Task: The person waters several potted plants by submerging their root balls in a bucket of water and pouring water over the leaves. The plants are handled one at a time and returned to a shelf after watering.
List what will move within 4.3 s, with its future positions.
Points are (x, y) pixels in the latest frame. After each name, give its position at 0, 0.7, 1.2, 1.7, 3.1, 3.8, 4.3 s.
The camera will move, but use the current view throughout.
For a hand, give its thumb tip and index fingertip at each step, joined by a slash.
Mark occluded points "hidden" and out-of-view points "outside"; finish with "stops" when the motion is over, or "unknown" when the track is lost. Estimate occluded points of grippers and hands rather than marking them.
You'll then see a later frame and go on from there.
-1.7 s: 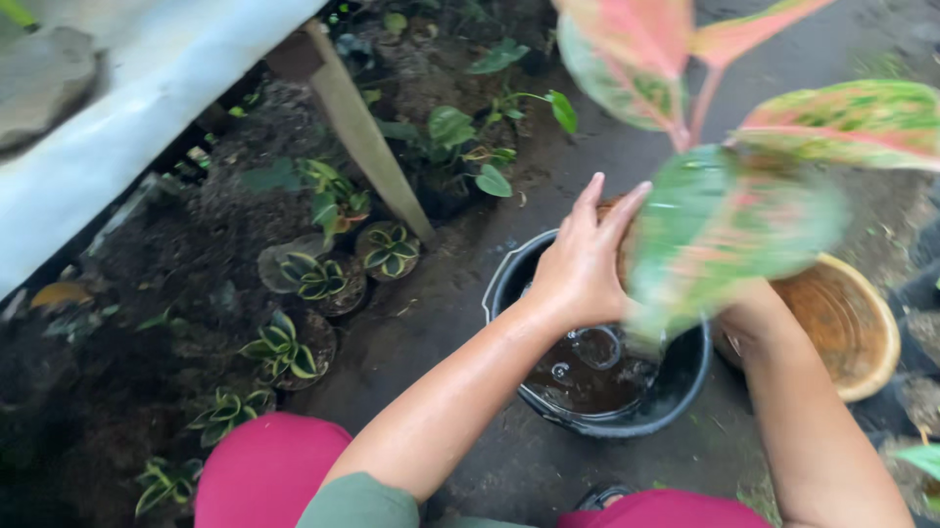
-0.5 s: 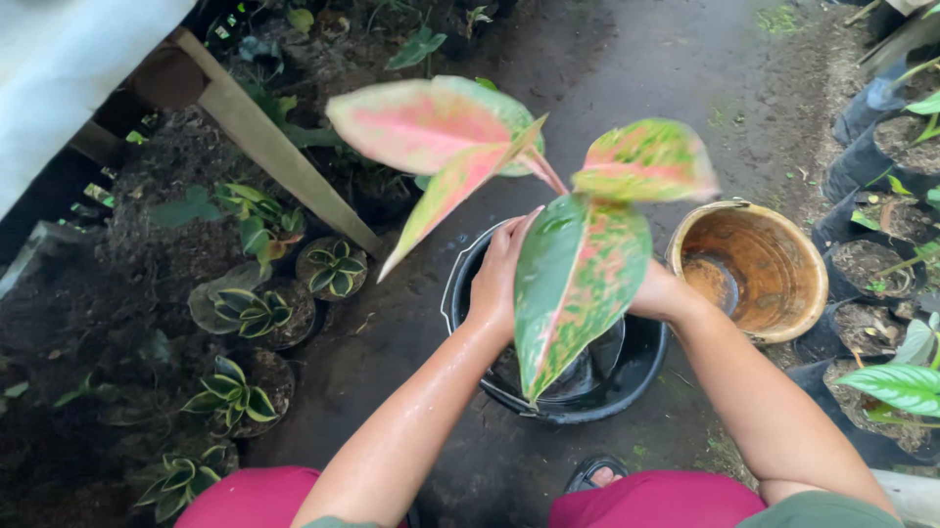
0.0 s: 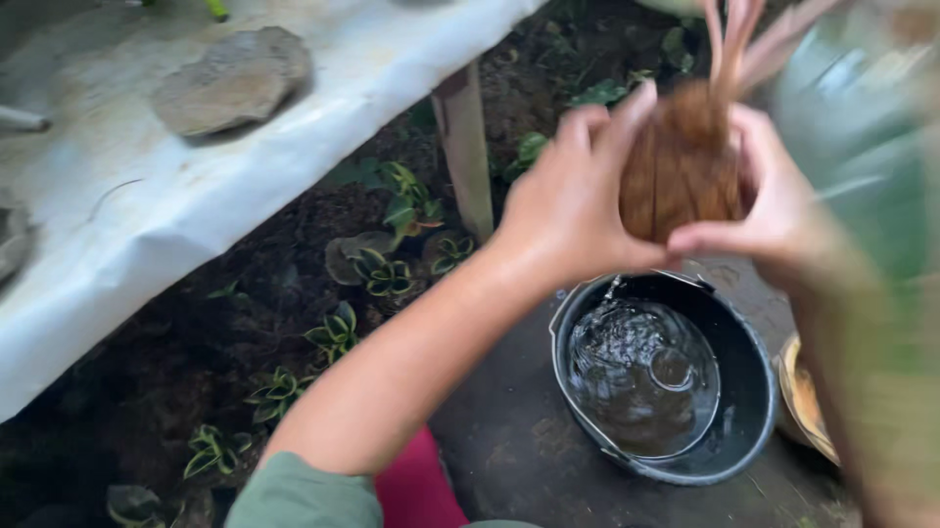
broad-leaved pink and green plant in a coir ball: (681, 173) outside outside outside (229, 26) hidden hidden
pink and green plant with pale stems in a coir ball: hidden outside outside outside hidden (667, 311) (615, 353)
left hand: (669, 268)/(647, 86) (266, 75)/outside (263, 75)/outside (244, 68)/outside outside (668, 338)/(664, 273) (611, 377)/(601, 337)
right hand: (677, 236)/(688, 115) (216, 35)/outside (197, 27)/outside (163, 5)/outside unknown

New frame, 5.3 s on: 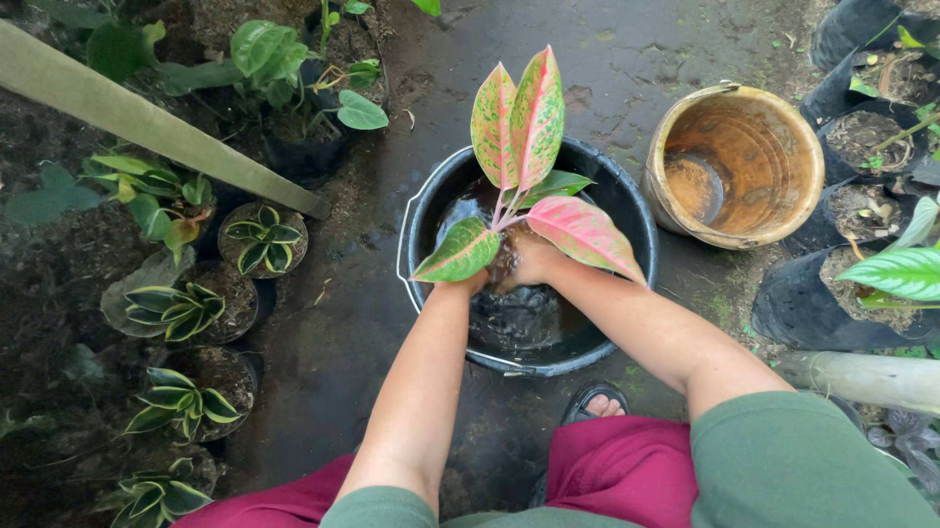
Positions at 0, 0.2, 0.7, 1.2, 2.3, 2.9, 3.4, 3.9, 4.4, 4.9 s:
pink and green plant with pale stems in a coir ball: (499, 261) (497, 252) (498, 250) (487, 255) (513, 239) (486, 260) (479, 260) (494, 266) (485, 254) (485, 254)
left hand: (486, 253)/(485, 231) (499, 277)/(488, 249) (509, 308)/(473, 246) (508, 315)/(472, 253) (505, 247)/(473, 209) (485, 242)/(468, 235) (492, 296)/(475, 254) (510, 316)/(479, 258) (515, 315)/(482, 257) (526, 343)/(494, 274)
right hand: (502, 292)/(502, 237) (496, 285)/(495, 250) (487, 276)/(482, 252) (484, 279)/(478, 242) (522, 288)/(527, 183) (492, 294)/(498, 220) (486, 280)/(490, 233) (522, 291)/(511, 248) (554, 313)/(514, 273) (548, 314)/(509, 259)

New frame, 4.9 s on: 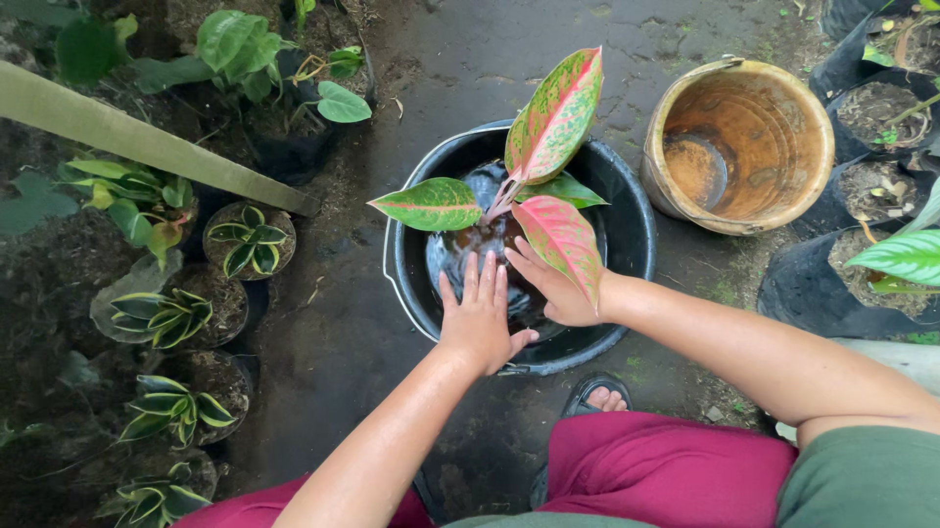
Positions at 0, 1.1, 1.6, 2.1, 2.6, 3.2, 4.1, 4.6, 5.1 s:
pink and green plant with pale stems in a coir ball: (482, 242) (481, 238) (507, 255) (510, 203) (492, 240) (486, 235) (503, 245) (499, 248) (483, 241)
small clear plastic cup: hidden hidden hidden hidden hidden (547, 240) (557, 195) (546, 202) (564, 197)
left hand: (533, 336)/(497, 265) (526, 340)/(490, 264) (521, 300)/(471, 234) (552, 273)/(440, 160) (516, 282)/(450, 213) (512, 272)/(467, 228) (532, 277)/(488, 226) (535, 277)/(466, 218) (517, 272)/(442, 215)
right hand: (555, 304)/(512, 249) (470, 253)/(473, 213) (505, 269)/(504, 229) (531, 239)/(520, 146) (555, 251)/(545, 189) (565, 261)/(572, 239) (552, 225)/(559, 148) (539, 231)/(545, 160) (572, 227)/(553, 150)

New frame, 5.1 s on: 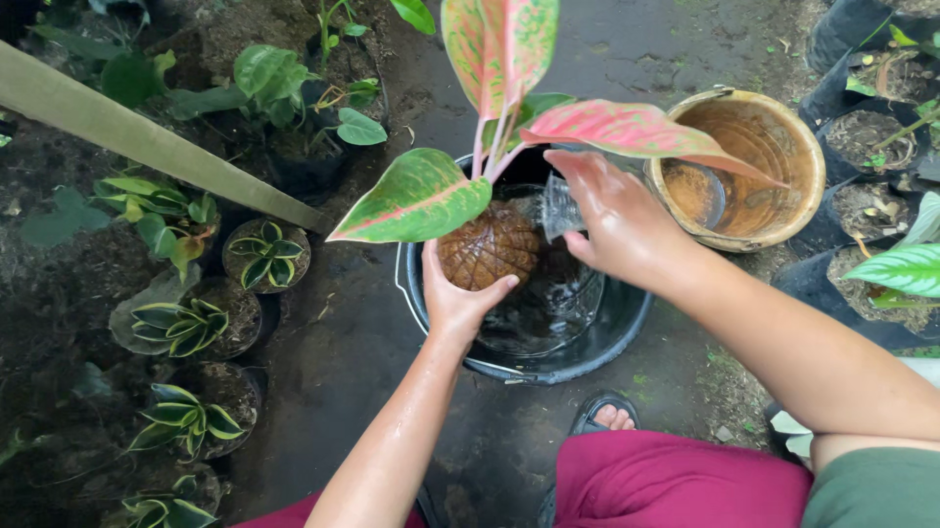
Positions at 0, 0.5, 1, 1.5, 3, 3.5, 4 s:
pink and green plant with pale stems in a coir ball: (486, 248) (491, 237) (489, 235) (499, 252) (526, 232) (540, 219) (525, 189)
small clear plastic cup: (561, 208) (568, 231) (574, 252) (536, 202) hidden hidden hidden
left hand: (517, 279)/(448, 225) (511, 280)/(483, 240) (504, 277)/(484, 251) (516, 279)/(490, 246) (542, 275)/(471, 190) (569, 271)/(498, 172) (561, 242)/(465, 146)
right hand: (569, 236)/(552, 165) (553, 280)/(538, 261) (603, 277)/(564, 223) (531, 243)/(545, 173) (567, 151)/(516, 165) (582, 186)/(548, 183) (576, 135)/(531, 135)

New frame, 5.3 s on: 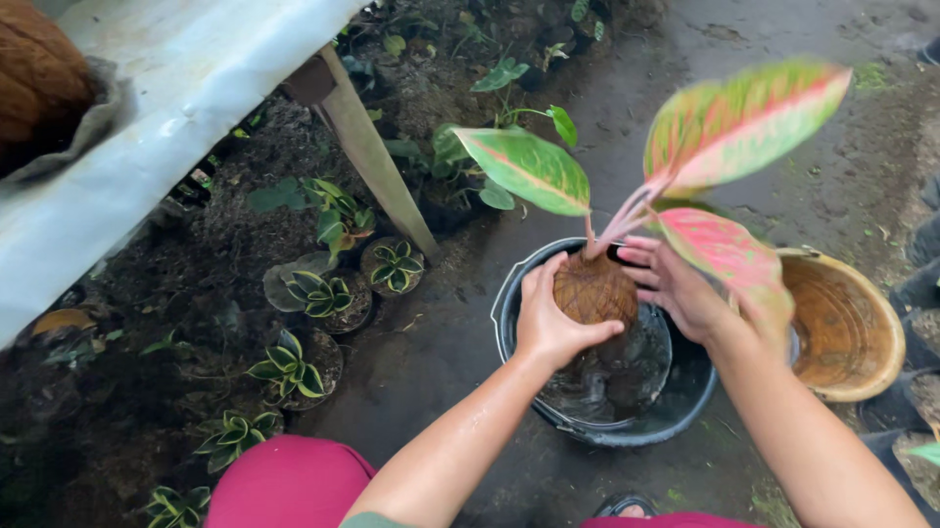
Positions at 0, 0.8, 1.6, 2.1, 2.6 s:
pink and green plant with pale stems in a coir ball: (595, 290) (603, 274) (428, 115) (301, 0) (292, 4)
left hand: (621, 330)/(561, 255) (624, 319)/(569, 233) unknown
right hand: (660, 251)/(628, 245) (632, 270)/(599, 270) (580, 350)/(566, 324) (582, 354)/(572, 331) (581, 353)/(572, 329)

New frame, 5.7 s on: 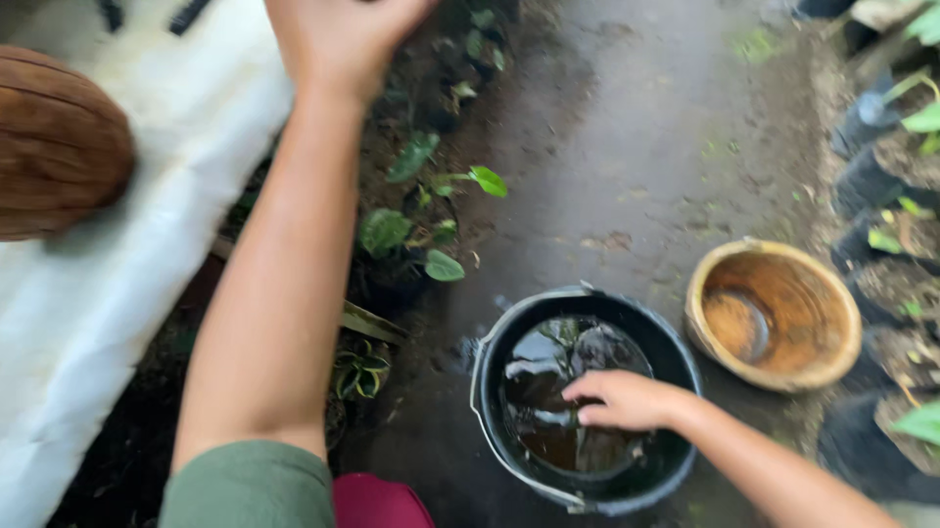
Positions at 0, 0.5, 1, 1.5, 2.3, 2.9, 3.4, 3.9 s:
narrow-leaved pink and green plant in a coir ball: hidden (580, 341) (560, 365) (557, 373) (558, 372) (549, 378) (544, 372) (543, 372)
small clear plastic cup: hidden hidden hidden hidden (601, 362) (598, 369) (581, 357) (598, 369)
left hand: outside (590, 383)/(552, 304) (573, 402)/(537, 335) (560, 396)/(529, 344) (593, 462)/(571, 392) (566, 425)/(557, 381) (578, 428)/(554, 373) (575, 423)/(552, 375)
right hand: (585, 421)/(568, 398) (569, 453)/(553, 397) (556, 451)/(533, 422) (612, 443)/(575, 416) (589, 378)/(608, 339) (606, 389)/(608, 348) (585, 380)/(590, 348) (605, 389)/(604, 348)

